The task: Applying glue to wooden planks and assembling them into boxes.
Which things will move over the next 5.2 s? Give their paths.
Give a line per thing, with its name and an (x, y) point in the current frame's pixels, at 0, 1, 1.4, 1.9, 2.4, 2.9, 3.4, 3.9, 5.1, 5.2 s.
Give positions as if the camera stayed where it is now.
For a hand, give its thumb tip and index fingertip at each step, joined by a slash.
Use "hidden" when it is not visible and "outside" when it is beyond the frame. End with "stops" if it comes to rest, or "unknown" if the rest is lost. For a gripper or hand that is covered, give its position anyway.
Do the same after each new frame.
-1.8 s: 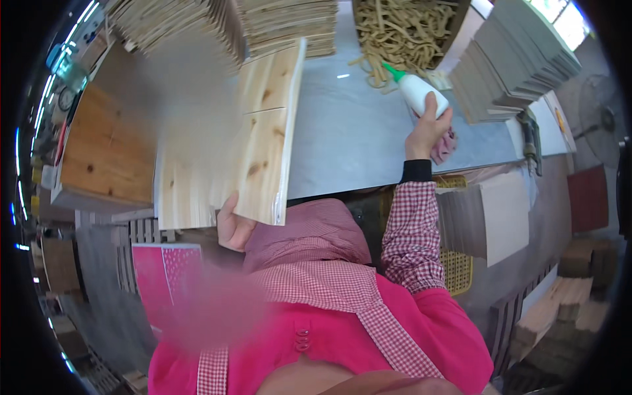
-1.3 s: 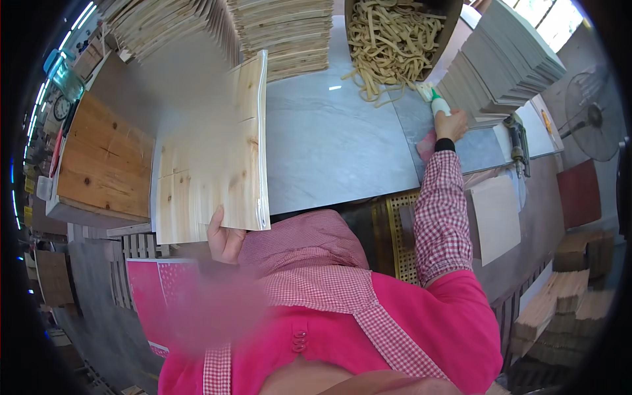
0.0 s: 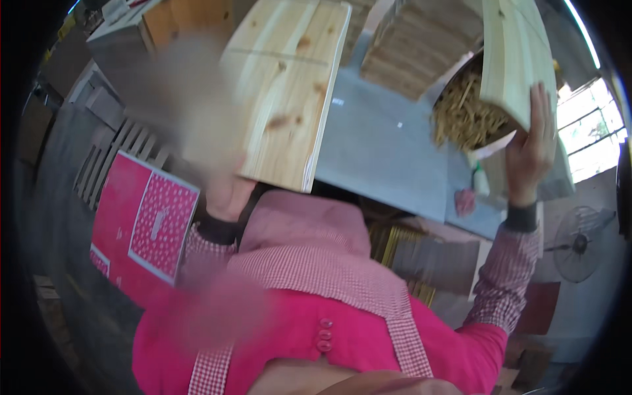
grooved pine plank: (281, 89) (311, 106) (332, 110) (307, 106) (314, 111) (306, 130) (315, 118) (315, 114) (315, 118) (314, 119)
grooved pine plank: (515, 54) (361, 151) (367, 154) (363, 158) stops
thin square plywood panel: (488, 277) (488, 277) (488, 277) (488, 277) (488, 277) (491, 268) (416, 112) (387, 83) stops
left hand: (240, 152)/(245, 129) (305, 152)/(300, 130) (320, 169)/(312, 153) (308, 154)/(297, 126) (303, 161)/(295, 135) (307, 167)/(303, 151) (313, 165)/(311, 157) (310, 171)/(307, 156) (308, 178)/(302, 163) (310, 179)/(304, 164)
right hand: (534, 122)/(535, 87) (336, 205)/(344, 177) (336, 208)/(345, 180) (466, 231)/(482, 224) (504, 235)/(523, 238) (479, 285)/(484, 283) (450, 124)/(450, 120) (405, 76)/(405, 71) (403, 73)/(403, 68) (399, 74)/(402, 70)

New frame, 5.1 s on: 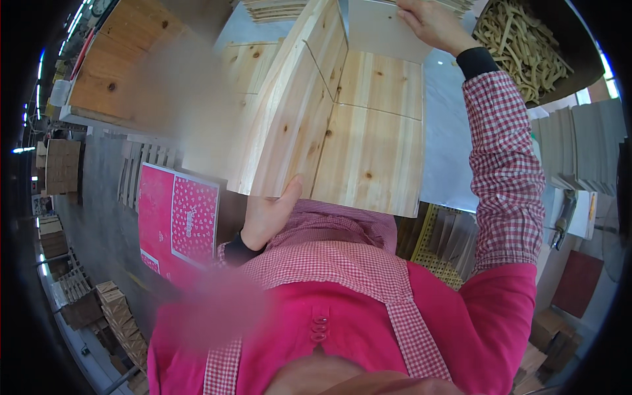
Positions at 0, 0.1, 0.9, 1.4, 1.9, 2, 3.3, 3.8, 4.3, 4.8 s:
grooved pine plank: (296, 104) (294, 107) (317, 89) (304, 106) (316, 126) (316, 126) (306, 116) (312, 107) (314, 90) (312, 105)
thin square plywood panel: hidden hidden hidden hidden hidden hidden (386, 92) (385, 81) (374, 74) (394, 91)
left hand: (298, 184)/(291, 165) (300, 185)/(293, 165) (308, 186)/(300, 161) (293, 217)/(289, 191) (378, 249)/(393, 219) (420, 238)/(435, 198) (320, 185)/(302, 187) (321, 178)/(296, 192) (314, 178)/(297, 189) unknown

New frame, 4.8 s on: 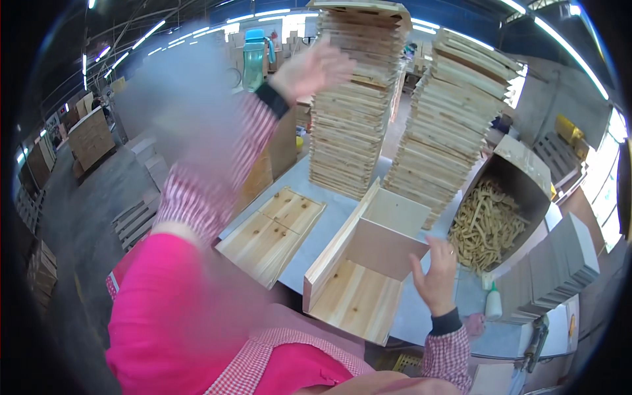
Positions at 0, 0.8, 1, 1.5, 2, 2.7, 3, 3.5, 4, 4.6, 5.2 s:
grooved pine plank: (336, 247) (336, 247) (336, 247) (336, 247) (318, 257) (320, 258) (321, 257) (316, 254) (325, 259) (325, 257) (321, 261)
grooved pine plank: (360, 12) (495, 191) (478, 248) (455, 301) (452, 312) (443, 313) (440, 306) (429, 299) (421, 286) (418, 288) (414, 289)
left hand: (329, 46)/(344, 59) (442, 164)/(459, 168) (433, 261)/(444, 268) (359, 162)/(358, 162) (380, 175)/(379, 177) (377, 176)/(377, 179) (378, 176)/(378, 180) (376, 178)/(377, 179) (373, 204)/(375, 197) (370, 218)/(365, 218) (366, 221)/(366, 219)
right hand: (415, 259)/(429, 238) (428, 198)/(455, 169) (472, 261)/(493, 251) (441, 332)/(456, 323) (427, 340)/(435, 331) (408, 349)/(425, 331) (402, 351)/(428, 326) (392, 354)/(420, 325) (430, 322)/(434, 301) (442, 267)/(425, 266) (438, 268)/(424, 264)

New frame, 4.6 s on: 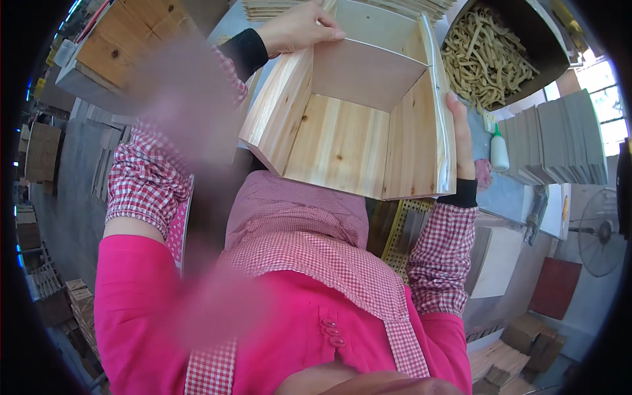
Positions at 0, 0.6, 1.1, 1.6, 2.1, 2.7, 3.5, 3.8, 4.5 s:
grooved pine plank: (283, 99) (280, 106) (277, 112) (298, 84) (308, 82) (308, 82) (322, 53) (319, 68) (286, 139)
grooved pine plank: (218, 111) (218, 111) (218, 111) (218, 111) (218, 111) (185, 54) (388, 51) (382, 57) (383, 80)
grooved pine plank: (341, 138) (341, 138) (341, 138) (341, 138) (341, 138) (341, 138) (341, 138) (355, 151) (345, 158)
grooved pine plank: (423, 123) (417, 125) (413, 130) (433, 117) (430, 110) (430, 110) (429, 147) (420, 150) (422, 170)
thin square plywood panel: (363, 74) (363, 76) (360, 78) (374, 62) (374, 62) (374, 62) hidden hidden hidden
left hand: (337, 35)/(329, 36) (332, 40)/(332, 39) (333, 41)/(324, 44) (304, 50)/(316, 60) (249, 103)/(252, 106) (197, 85)/(195, 62) (320, 113)/(304, 52) (315, 110)/(317, 67) (275, 104)/(286, 78)
right hand: (449, 97)/(423, 94) (444, 98)/(421, 91) (446, 96)/(416, 92) (427, 156)/(434, 145) (452, 163)/(453, 157) (502, 184)/(518, 158) (468, 132)/(447, 94) (456, 126)/(432, 90) (456, 157)/(478, 124)

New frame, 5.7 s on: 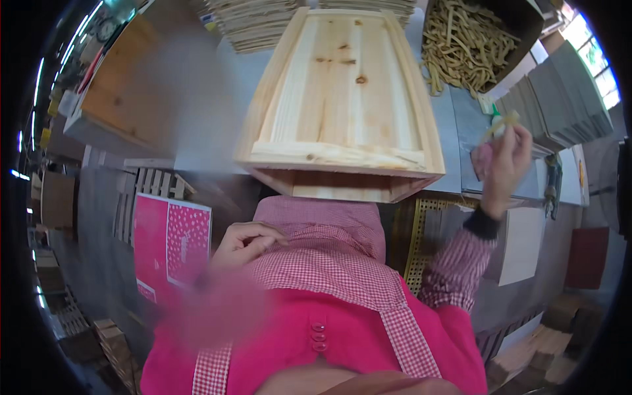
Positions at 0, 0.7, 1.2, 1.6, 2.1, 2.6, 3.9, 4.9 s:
grooved pine plank: (341, 89) (341, 89) (341, 89) (341, 89) (341, 89) (341, 89) (335, 104) (348, 110)
grooved pine plank: (341, 186) (341, 186) (341, 186) (341, 186) hidden hidden (314, 191) (329, 200)
grooved pine plank: (410, 188) (410, 188) (410, 188) (410, 188) hidden hidden (397, 188) (404, 203)
tan rubber band: (502, 123) (324, 200) (344, 198) (389, 213) (301, 134) (350, 86) (347, 72) (347, 72)
left hand: (271, 245)/(281, 240) (261, 225)/(238, 211) (270, 200)/(271, 190) (261, 193)/(265, 183) (406, 206)/(443, 194) (440, 206)/(445, 197) (252, 163)/(251, 129) (172, 171)/(189, 164)
right hand: (508, 130)/(503, 129) (457, 215)/(463, 217) (430, 205)/(432, 206) (420, 180)/(421, 175) (429, 170)/(428, 161) (429, 77)/(429, 80) (465, 61)/(462, 57) (477, 49)/(479, 53)

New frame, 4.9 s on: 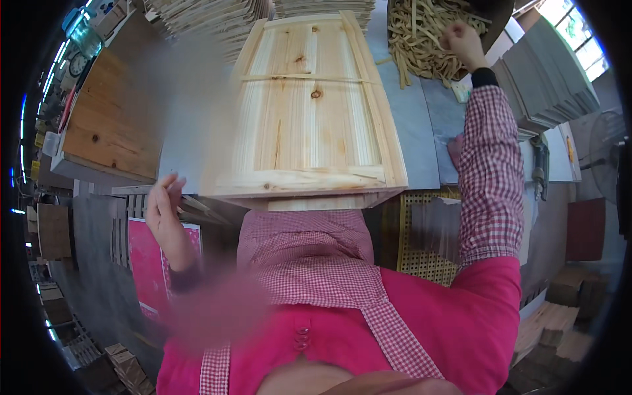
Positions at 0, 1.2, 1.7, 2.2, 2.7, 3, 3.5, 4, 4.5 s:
grooved pine plank: (306, 104) (306, 104) (306, 104) (305, 104) (305, 95) (300, 79) (268, 88) (276, 132) (288, 122)
grooved pine plank: (314, 203) (314, 203) (314, 203) (308, 202) (312, 188) hidden hidden hidden hidden
grooved pine plank: (383, 197) (383, 197) (383, 197) (382, 195) (382, 182) hidden hidden hidden hidden
tan rubber band: (308, 78) (308, 78) (308, 78) (308, 78) (308, 78) (301, 43) (268, 134) hidden hidden
tan rubber band: (446, 41) (296, 218) (287, 158) (289, 162) (289, 162) (277, 165) (272, 180) (266, 171) (271, 157)
left hand: (158, 187)/(173, 179) (246, 218)/(247, 207) (236, 206)/(241, 191) (268, 50)/(274, 64) (274, 36)/(274, 54) outside (198, 70)/(204, 70) (191, 53)/(198, 46) (211, 19)/(216, 13)
right hand: (439, 32)/(442, 36) (397, 193)/(404, 196) (402, 191)/(396, 181) (372, 47)/(365, 47) (337, 37)/(360, 52) outside (331, 56)/(365, 14) (318, 42)/outside (334, 16)/outside

